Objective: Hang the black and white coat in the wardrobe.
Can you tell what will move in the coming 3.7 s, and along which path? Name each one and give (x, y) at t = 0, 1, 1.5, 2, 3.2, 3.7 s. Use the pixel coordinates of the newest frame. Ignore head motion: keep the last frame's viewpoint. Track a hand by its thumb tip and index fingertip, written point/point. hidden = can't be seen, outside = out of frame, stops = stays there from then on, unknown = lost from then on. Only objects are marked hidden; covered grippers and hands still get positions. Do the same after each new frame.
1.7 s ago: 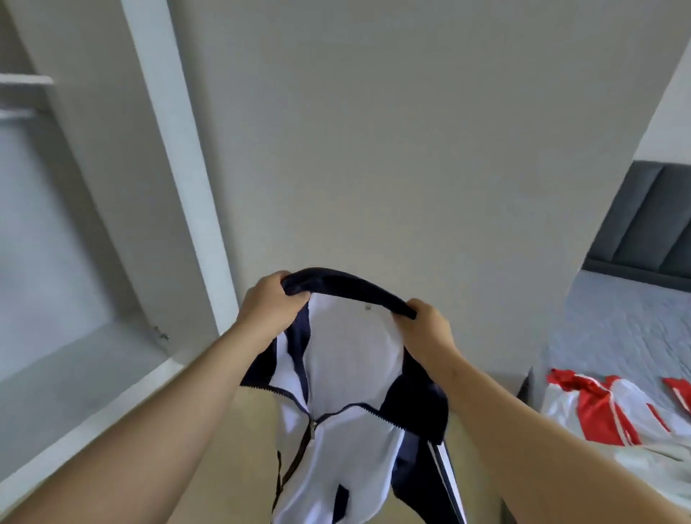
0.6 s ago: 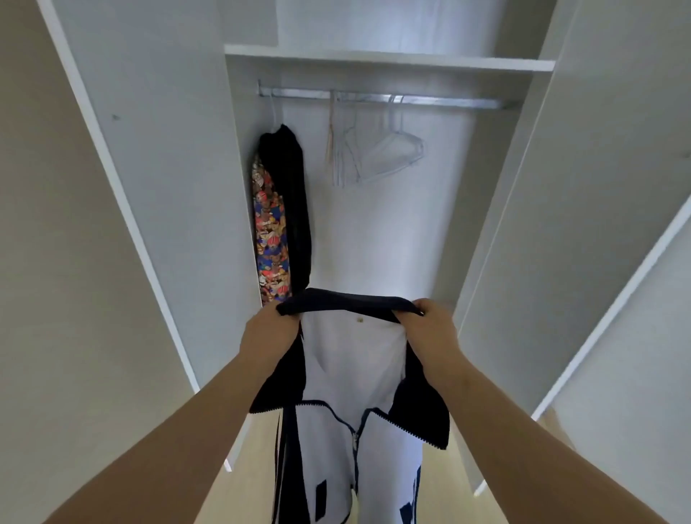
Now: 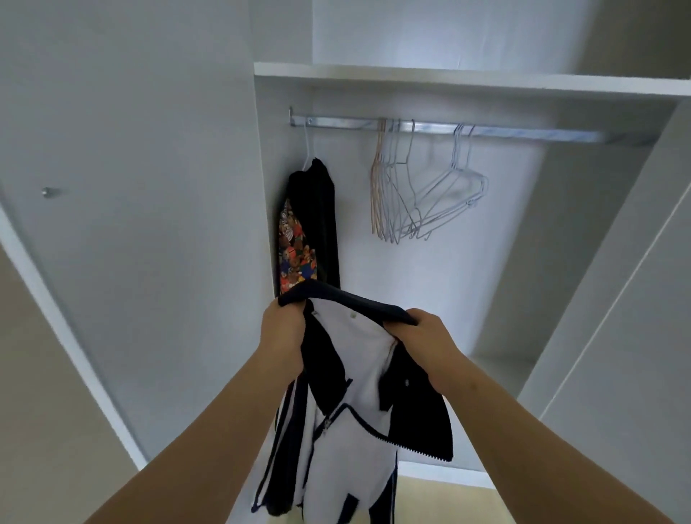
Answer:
black and white zip coat: (351, 405) (340, 269) (336, 260) (332, 258) (343, 328) (354, 322)
pink wire hanger: hidden (374, 180) (372, 174) (368, 178) (370, 307) (381, 295)
left hand: (305, 304)/(315, 297) (319, 211)/(314, 215) (319, 206)/(315, 210) (312, 205)/(311, 209) (344, 275)/(341, 283) (337, 264)/(331, 270)
right hand: (386, 320)/(386, 330) (371, 201)/(377, 192) (387, 197)/(385, 188) (381, 184)/(382, 190) (358, 288)/(359, 290) (366, 276)/(360, 278)

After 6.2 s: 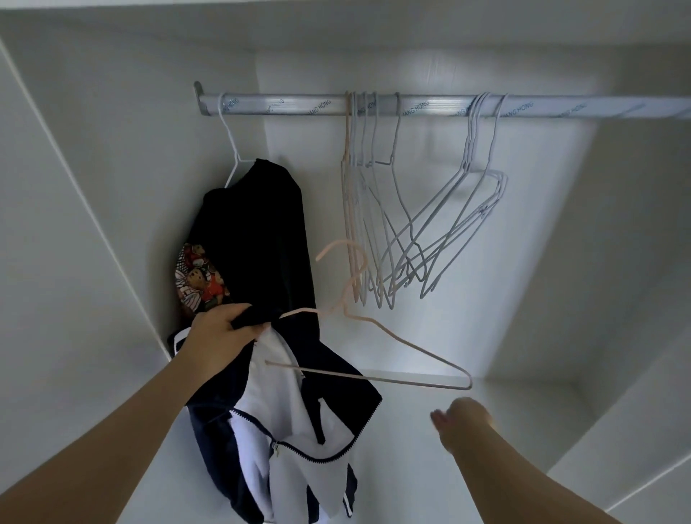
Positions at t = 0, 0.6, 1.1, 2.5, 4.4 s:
black and white zip coat: (279, 416) (321, 463) outside outside outside
pink wire hanger: (351, 346) (452, 336) (292, 391) hidden hidden
left hand: (266, 323)/(266, 326) (290, 282)/(308, 279) (145, 325)/(152, 334) (372, 322)/(341, 356) (305, 354)/(322, 345)
right hand: (449, 407)/(450, 407) (380, 432)/(392, 380) (402, 412)/(388, 407) (562, 350)/(543, 426) (448, 404)/(491, 429)

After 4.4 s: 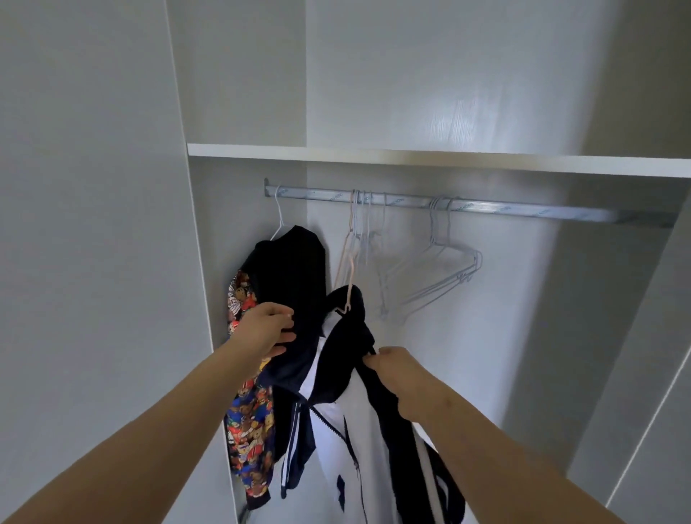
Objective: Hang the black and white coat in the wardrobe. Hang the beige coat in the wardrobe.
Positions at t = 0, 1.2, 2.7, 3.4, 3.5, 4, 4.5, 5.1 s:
black and white zip coat: (362, 421) (283, 283) (188, 428) hidden hidden hidden hidden hidden
pink wire hanger: (349, 297) (287, 188) (195, 261) hidden hidden hidden hidden hidden
left hand: (286, 317)/(295, 312) (276, 229)/(282, 228) outside unknown
right hand: (362, 361)/(375, 367) (308, 237)/(312, 240) outside unknown

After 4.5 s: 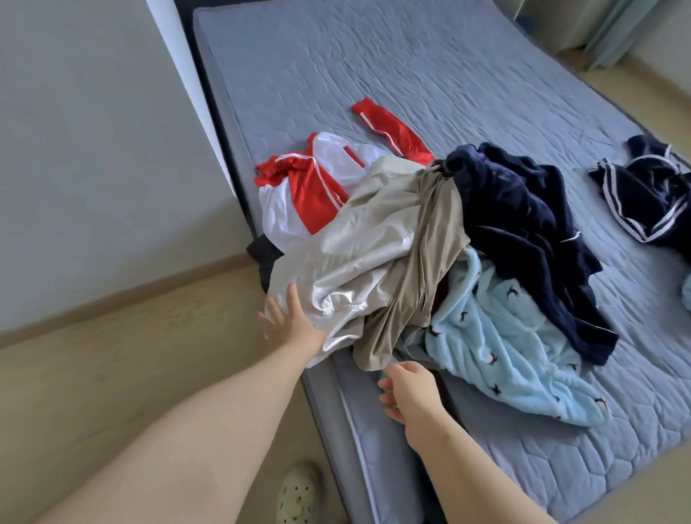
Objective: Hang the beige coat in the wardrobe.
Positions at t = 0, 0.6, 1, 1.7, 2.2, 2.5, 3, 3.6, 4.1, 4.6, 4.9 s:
beige coat: (351, 259) (358, 248) (387, 245) outside outside (554, 197) (485, 330) (544, 283) (527, 301) (481, 332) (461, 320)
left hand: (317, 327)/(289, 281) (332, 252)/(334, 258) (611, 79)/(632, 91) unknown
right hand: (390, 372)/(383, 371) (358, 319)/(383, 286) (455, 207)/(555, 119) unknown

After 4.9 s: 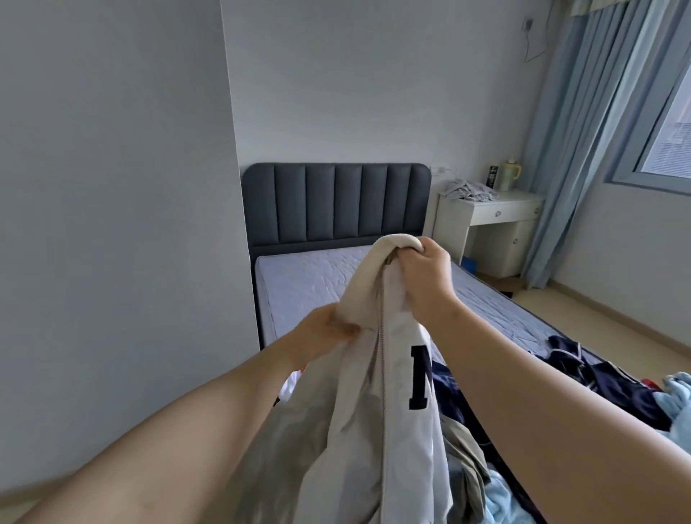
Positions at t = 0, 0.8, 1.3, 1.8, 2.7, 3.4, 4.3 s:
beige coat: (362, 400) (269, 397) outside hidden hidden hidden hidden
left hand: (362, 326)/(362, 318) (248, 209)/(266, 217) outside unknown
right hand: (403, 248)/(392, 250) (258, 288)/(256, 285) outside unknown

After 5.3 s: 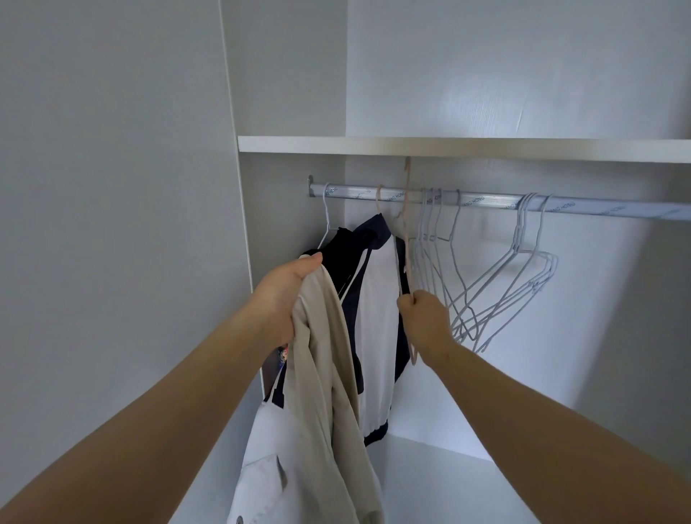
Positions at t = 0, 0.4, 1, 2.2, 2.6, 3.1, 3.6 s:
beige coat: (311, 411) (292, 432) (279, 469) outside outside outside outside
pink wire hanger: (409, 270) (385, 302) (380, 376) outside outside outside outside
left hand: (325, 258)/(329, 273) (322, 260)/(319, 274) (354, 232)/(358, 245) (426, 330)/(473, 327) (410, 325)/(438, 310) (354, 316)/(373, 289) (414, 339)/(432, 313)
right hand: (406, 297)/(411, 314) (377, 339)/(394, 355) (432, 438)/(475, 472) outside outside outside outside

